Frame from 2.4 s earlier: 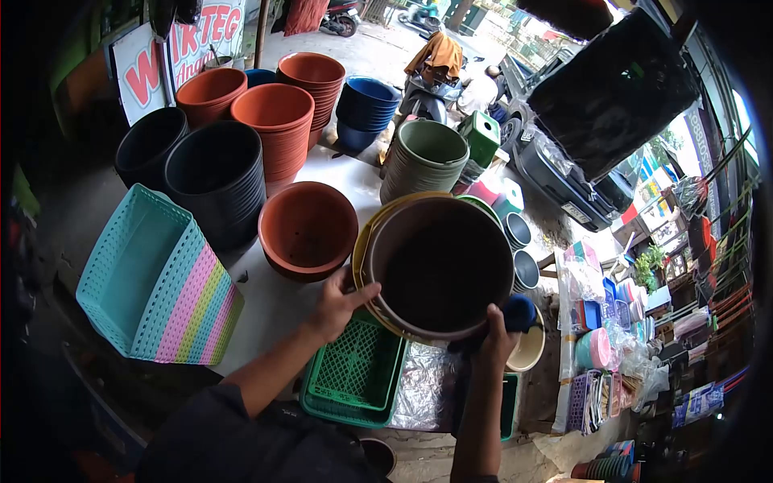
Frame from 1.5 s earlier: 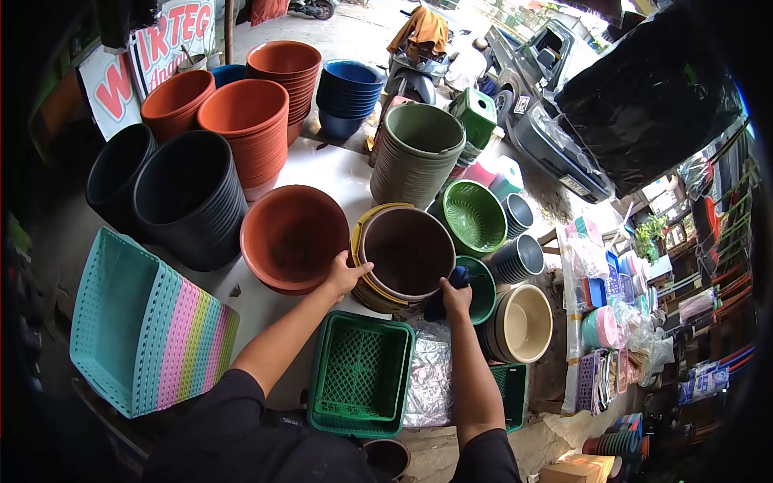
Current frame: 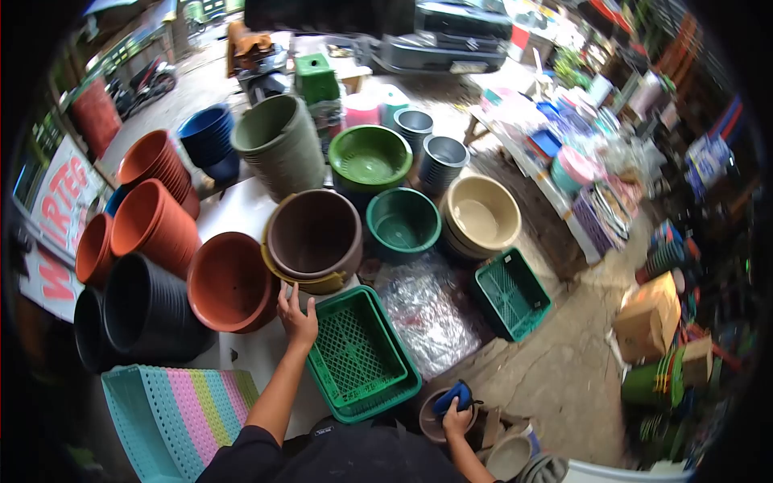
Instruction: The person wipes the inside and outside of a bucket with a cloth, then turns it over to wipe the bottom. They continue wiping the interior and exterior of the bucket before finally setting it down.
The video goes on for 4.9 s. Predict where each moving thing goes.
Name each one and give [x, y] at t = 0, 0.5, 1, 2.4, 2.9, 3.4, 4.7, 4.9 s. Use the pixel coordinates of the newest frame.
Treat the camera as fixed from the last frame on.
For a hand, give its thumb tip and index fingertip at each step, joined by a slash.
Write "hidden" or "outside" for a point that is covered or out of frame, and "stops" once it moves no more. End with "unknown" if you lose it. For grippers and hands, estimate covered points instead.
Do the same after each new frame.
blue cloth: [453, 398] [460, 445] [457, 439] [456, 436] [456, 435] [455, 434] [464, 432] [462, 433]
left hand: [313, 301]/[297, 285] [455, 400]/[462, 392] [437, 407]/[441, 395] [439, 403]/[438, 395] [431, 399]/[437, 393] [430, 397]/[435, 390] [443, 395]/[448, 384] [442, 395]/[447, 384]
right hand: [456, 395]/[462, 393] [466, 441]/[467, 443] [460, 438]/[460, 440] [464, 434]/[462, 434] [464, 436]/[458, 434] [463, 434]/[458, 432] [468, 427]/[465, 428] [467, 427]/[464, 429]

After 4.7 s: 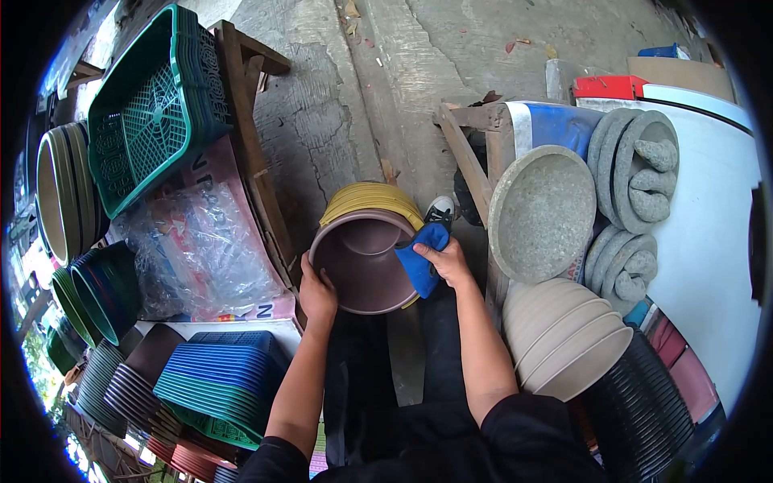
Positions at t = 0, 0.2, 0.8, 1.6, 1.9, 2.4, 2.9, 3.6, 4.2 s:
brown bucket with yellow handle: [365, 261] [366, 262] [367, 259] [372, 259] [370, 260] [365, 262] [361, 273] [269, 476] outside
blue cloth: [423, 257] [423, 258] [426, 264] [431, 257] [429, 259] [431, 259] [427, 265] outside outside
left hand: [321, 270]/[304, 252] [322, 271]/[305, 253] [323, 272]/[305, 251] [347, 221]/[338, 210] [345, 222]/[333, 212] [321, 267]/[312, 266] [315, 275]/[307, 273] [244, 462]/[210, 447] outside
right hand: [415, 247]/[420, 241] [415, 247]/[421, 242] [420, 257]/[425, 246] [431, 239]/[430, 236] [426, 251]/[430, 242] [421, 259]/[430, 244] [421, 265]/[421, 252] outside outside

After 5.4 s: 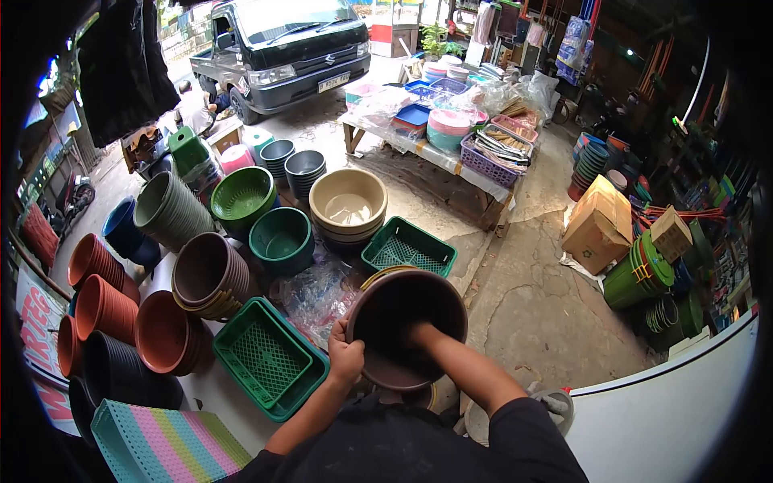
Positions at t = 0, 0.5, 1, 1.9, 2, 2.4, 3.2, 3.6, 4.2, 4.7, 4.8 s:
brown bucket with yellow handle: [406, 328] [426, 343] [420, 335] [400, 333] [404, 335] [409, 355] [430, 353] [409, 326] [422, 348] [417, 351] [414, 348]
blue cloth: hidden hidden [405, 365] [394, 366] [388, 369] [426, 323] [435, 294] [379, 363] [446, 307] [442, 302] [439, 298]
left hand: [364, 344]/[359, 325] [382, 358]/[382, 338] [374, 345]/[376, 322] [366, 334]/[362, 321] [370, 332]/[364, 325] [381, 346]/[376, 346] [385, 353]/[385, 335] [364, 326]/[354, 325] [373, 342]/[364, 331] [399, 404]/[397, 377] [397, 404]/[395, 385]
right hand: [399, 343]/[401, 339] [444, 310]/[432, 299] [403, 362]/[408, 353] [386, 377]/[388, 370] [378, 373]/[377, 372] [443, 313]/[427, 311] [409, 331]/[416, 294] [394, 403]/[375, 365] [462, 336]/[462, 295] [458, 318]/[453, 296] [453, 314]/[450, 294]

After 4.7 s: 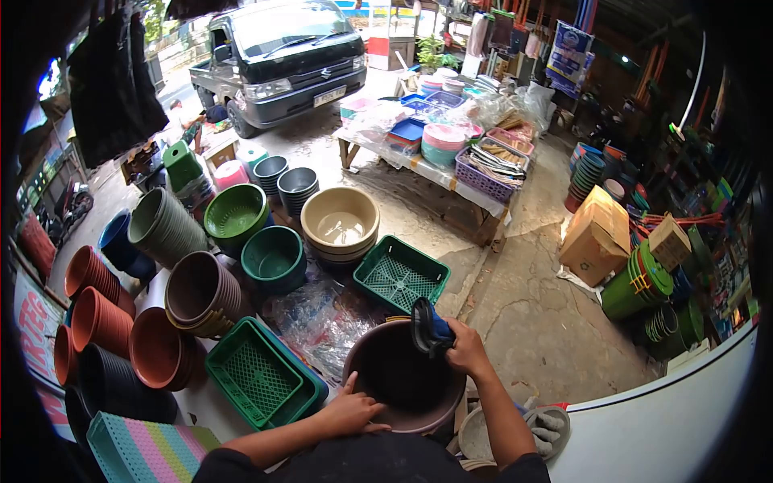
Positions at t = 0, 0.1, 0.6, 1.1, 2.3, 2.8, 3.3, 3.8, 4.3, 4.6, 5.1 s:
brown bucket with yellow handle: [405, 377] [401, 374] [384, 359] [406, 363] [395, 328] [400, 306] [426, 372] [410, 334] [424, 333] [421, 371] [391, 347]
blue cloth: [430, 327] [427, 323] [466, 318] [418, 351] [378, 354] [457, 352] [453, 311] [419, 347] [508, 337] [476, 326] [432, 353]
left hand: [386, 429]/[384, 401] [384, 428]/[383, 409] [364, 367]/[366, 363] [354, 360]/[369, 372] [339, 323]/[358, 328] [321, 324]/[351, 318] [360, 346]/[375, 343] [355, 330]/[370, 324] [347, 333]/[374, 333] [362, 353]/[370, 346] [336, 343]/[352, 339]
right hand: [446, 344]/[441, 321] [442, 339]/[439, 319] [455, 330]/[461, 314] [402, 386]/[399, 348] [354, 394]/[356, 355] [454, 344]/[445, 323] [448, 315]/[443, 325] [395, 372]/[405, 338] [506, 339]/[487, 319] [486, 327]/[470, 334] [423, 394]/[420, 355]

